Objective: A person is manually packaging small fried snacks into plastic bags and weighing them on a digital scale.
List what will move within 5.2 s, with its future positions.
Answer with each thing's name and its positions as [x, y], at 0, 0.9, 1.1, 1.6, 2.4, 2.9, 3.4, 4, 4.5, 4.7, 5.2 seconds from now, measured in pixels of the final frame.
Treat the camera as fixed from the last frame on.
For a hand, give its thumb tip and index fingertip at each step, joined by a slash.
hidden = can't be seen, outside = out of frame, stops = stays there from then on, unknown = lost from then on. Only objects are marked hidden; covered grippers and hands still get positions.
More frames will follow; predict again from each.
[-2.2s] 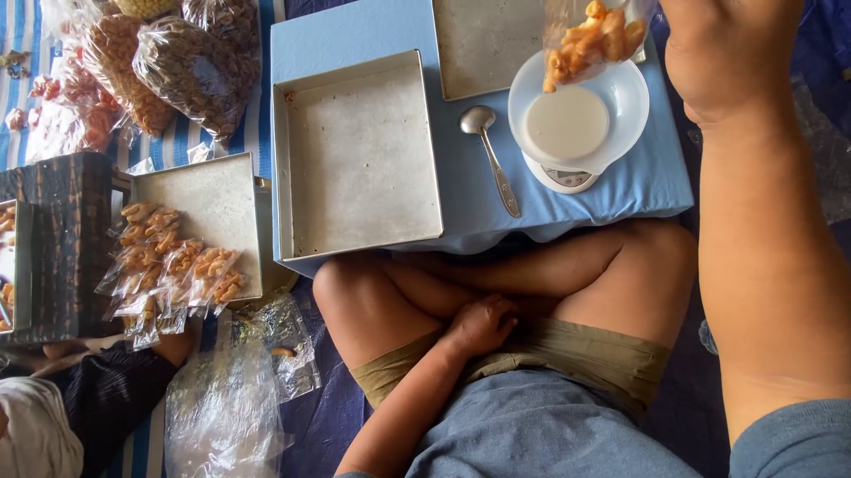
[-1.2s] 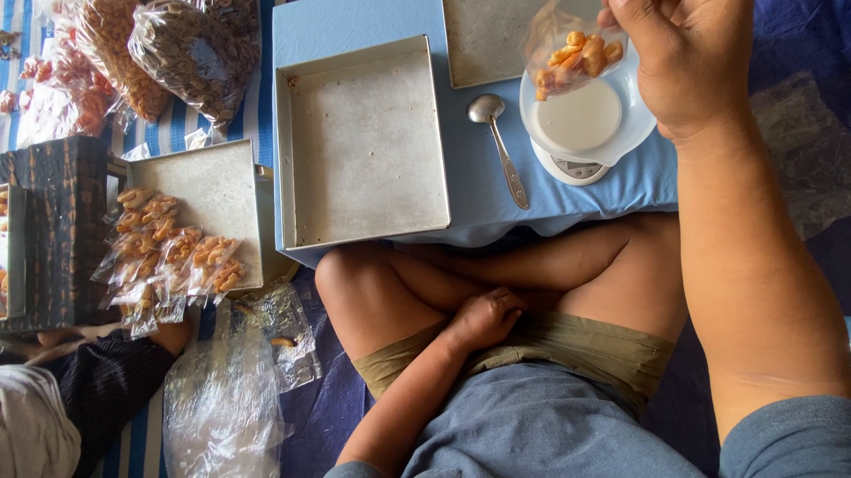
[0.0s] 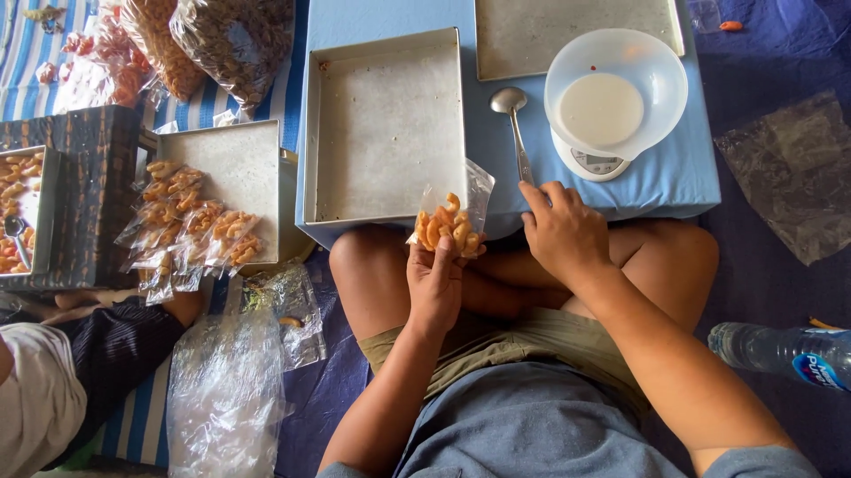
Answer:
small clear bag of fried snacks: [449, 223] [387, 231] [377, 231] [389, 221] [394, 210] [389, 211] [384, 208] [381, 204] [387, 203] [382, 203] [354, 205]
metal spoon: [515, 130] [507, 141] [511, 157] [512, 154] [453, 173] [436, 161] [450, 161] [444, 163] [446, 165] [449, 164] [459, 148]
pair of curved fried snack pieces: hidden hidden hidden hidden hidden hidden [414, 191] [413, 196] [419, 193] [414, 194] [429, 163]
left hand: [446, 237]/[446, 223] [382, 244]/[377, 229] [372, 240]/[366, 224] [390, 234]/[376, 214] [394, 223]/[373, 200] [389, 224]/[367, 197] [381, 215]/[362, 191] [379, 208]/[364, 186] [388, 207]/[371, 190] [385, 206]/[369, 192] [349, 208]/[347, 199]
right hand: [527, 219]/[526, 189] [501, 194]/[491, 183] [493, 198]/[494, 169] [556, 171]/[540, 155] [483, 185]/[468, 170] [463, 168]/[449, 159] [481, 150]/[460, 153] [475, 143]/[456, 152] [473, 148]/[461, 165] [480, 141]/[464, 149] [491, 145]/[479, 144]

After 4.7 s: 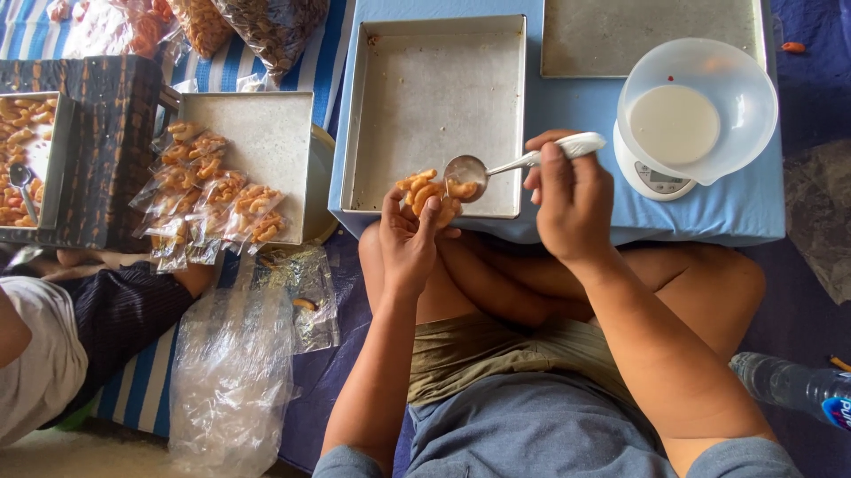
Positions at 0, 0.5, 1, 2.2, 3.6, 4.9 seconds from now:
small clear bag of fried snacks: [427, 195] [398, 194] [398, 191] [504, 222] [497, 223] [360, 92]
metal spoon: [516, 165] [528, 149] [583, 155] [570, 166] stops
translucent plastic bowl: [697, 109] [697, 109] [697, 109] [697, 109] [783, 88] [827, 263]
pair of curved fried snack pieces: [463, 190] [484, 158] [484, 199] stops
left hand: [431, 199]/[414, 181] [394, 197]/[390, 186] [393, 206]/[386, 180] [503, 238]/[498, 209] [500, 238]/[498, 207] [383, 110]/[349, 90]
right hand: [558, 145]/[534, 151] [569, 151]/[553, 147] [623, 186]/[617, 168] [625, 226]/[643, 208] [764, 158]/[779, 161] [742, 237]/[671, 187]

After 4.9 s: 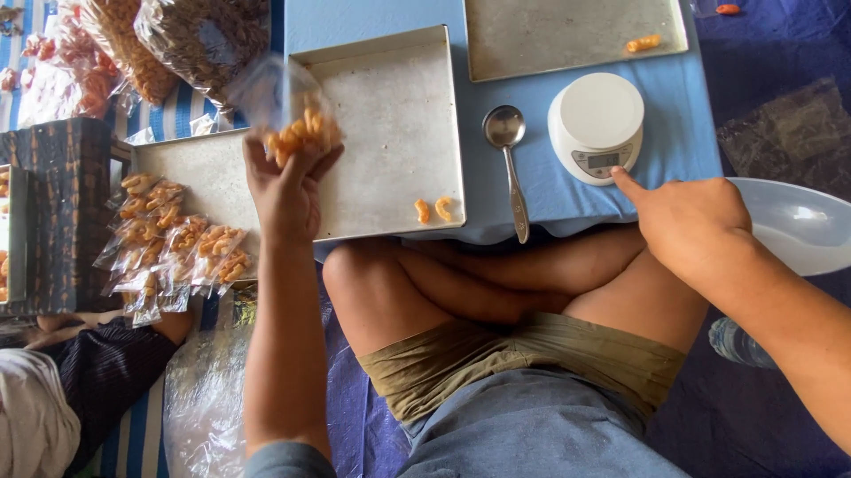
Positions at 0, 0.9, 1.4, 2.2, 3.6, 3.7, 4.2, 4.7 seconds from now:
small clear bag of fried snacks: [295, 129] [301, 52] [307, 42] [338, 80] stops
translucent plastic bowl: [791, 226] [791, 226] [791, 226] [784, 147] [413, 338] stops
left hand: [313, 147]/[278, 132] [288, 53]/[285, 58] [286, 43]/[274, 55] [390, 70]/[356, 31] [377, 314]/[383, 291] stops
right hand: [688, 214]/[616, 173] [681, 221]/[625, 181] [679, 235]/[622, 182] [733, 183]/[768, 111] [614, 184]/[629, 94] [615, 183]/[630, 93] [614, 182]/[655, 78] [625, 170]/[683, 77]

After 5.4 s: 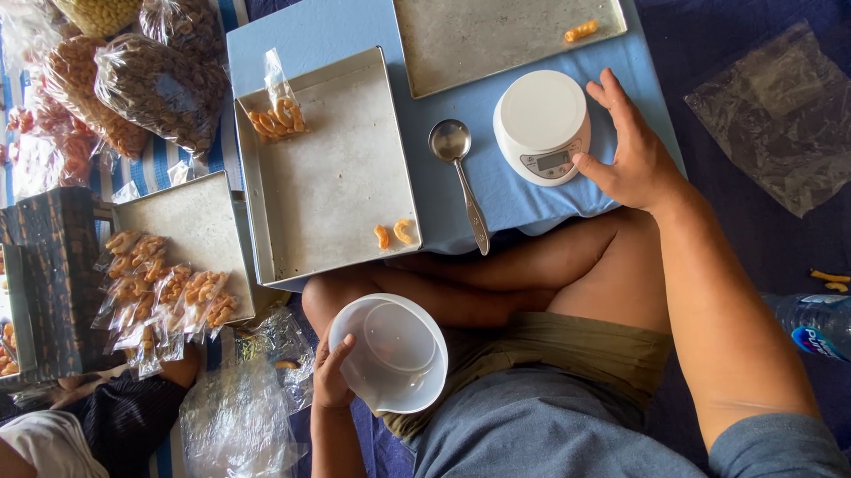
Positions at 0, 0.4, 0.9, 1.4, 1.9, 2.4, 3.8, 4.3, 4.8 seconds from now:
translucent plastic bowl: [388, 353] [386, 353] [391, 350] [469, 274] [574, 82] [555, 88] stops
left hand: [350, 337]/[358, 315] [348, 336]/[358, 312] [351, 335]/[359, 309] [397, 278]/[397, 241] [475, 327]/[485, 305] [459, 327]/[465, 311] [464, 322]/[467, 307] [466, 323]/[467, 307] [492, 298]/[493, 281]
right hand: [578, 160]/[610, 71] [577, 163]/[607, 78] [617, 195]/[622, 151] [514, 324]/[512, 307] [610, 148]/[626, 126] [599, 142]/[610, 120] [652, 140]/[667, 67] [636, 145]/[637, 75] [572, 197]/[576, 174]

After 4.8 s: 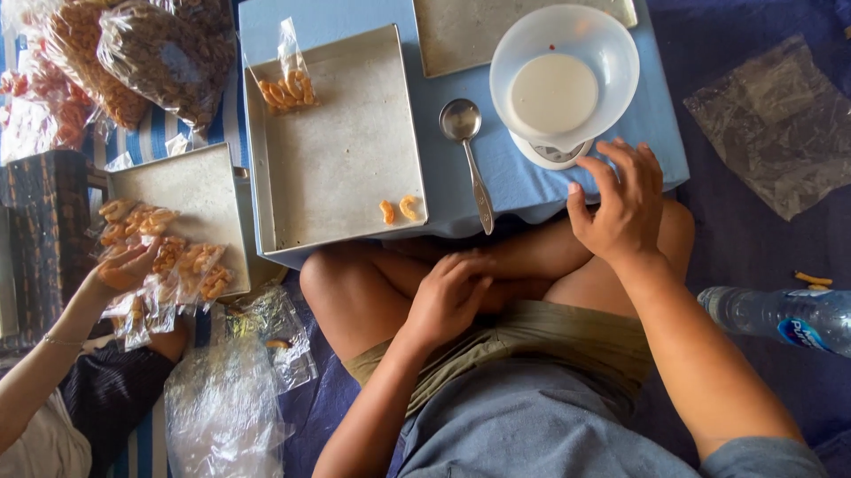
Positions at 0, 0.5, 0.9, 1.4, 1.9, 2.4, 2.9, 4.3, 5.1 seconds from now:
small clear bag of fried snacks: hidden hidden hidden hidden hidden hidden hidden [267, 134] [577, 117]
left hand: [495, 278]/[497, 261] [546, 177]/[523, 150] [545, 174]/[517, 129] [542, 169]/[520, 132] [539, 174]/[519, 137] [537, 179]/[516, 134] [501, 206]/[502, 163] [239, 141]/[242, 138] [612, 129]/[593, 97]
right hand: [577, 183]/[583, 160] [564, 185]/[571, 152] [563, 183]/[571, 159] [570, 177]/[574, 160] [568, 181]/[573, 156] [572, 183]/[584, 154] [542, 274]/[540, 264] [518, 268]/[508, 255] [527, 269]/[514, 254]

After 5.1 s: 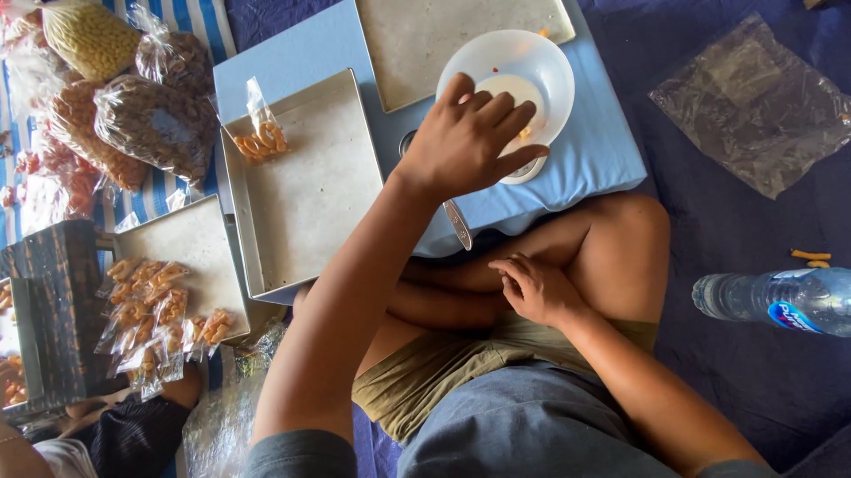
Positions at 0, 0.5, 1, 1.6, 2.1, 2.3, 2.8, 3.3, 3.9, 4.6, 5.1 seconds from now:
small clear bag of fried snacks: [523, 131] [506, 122] [506, 122] [506, 122] [506, 121] [502, 117] [400, 234] [394, 268] [388, 251] [379, 245] [386, 238]
left hand: [544, 142]/[520, 115] [466, 309]/[467, 307] [496, 320]/[488, 323] [500, 321]/[490, 326] [495, 328]/[489, 331] [481, 324]/[476, 324] [407, 278]/[367, 254] [374, 277]/[353, 250] [363, 260]/[347, 251] [362, 259]/[348, 245] [364, 260]/[355, 243]
right hand: [507, 279]/[493, 266] [494, 281]/[491, 275] [495, 284]/[492, 276] [508, 274]/[498, 268] [513, 162]/[516, 154] [509, 125]/[515, 128] [371, 284]/[373, 274] [386, 278]/[389, 255] [366, 248]/[385, 267] [352, 243]/[362, 248] [365, 248]/[376, 242]

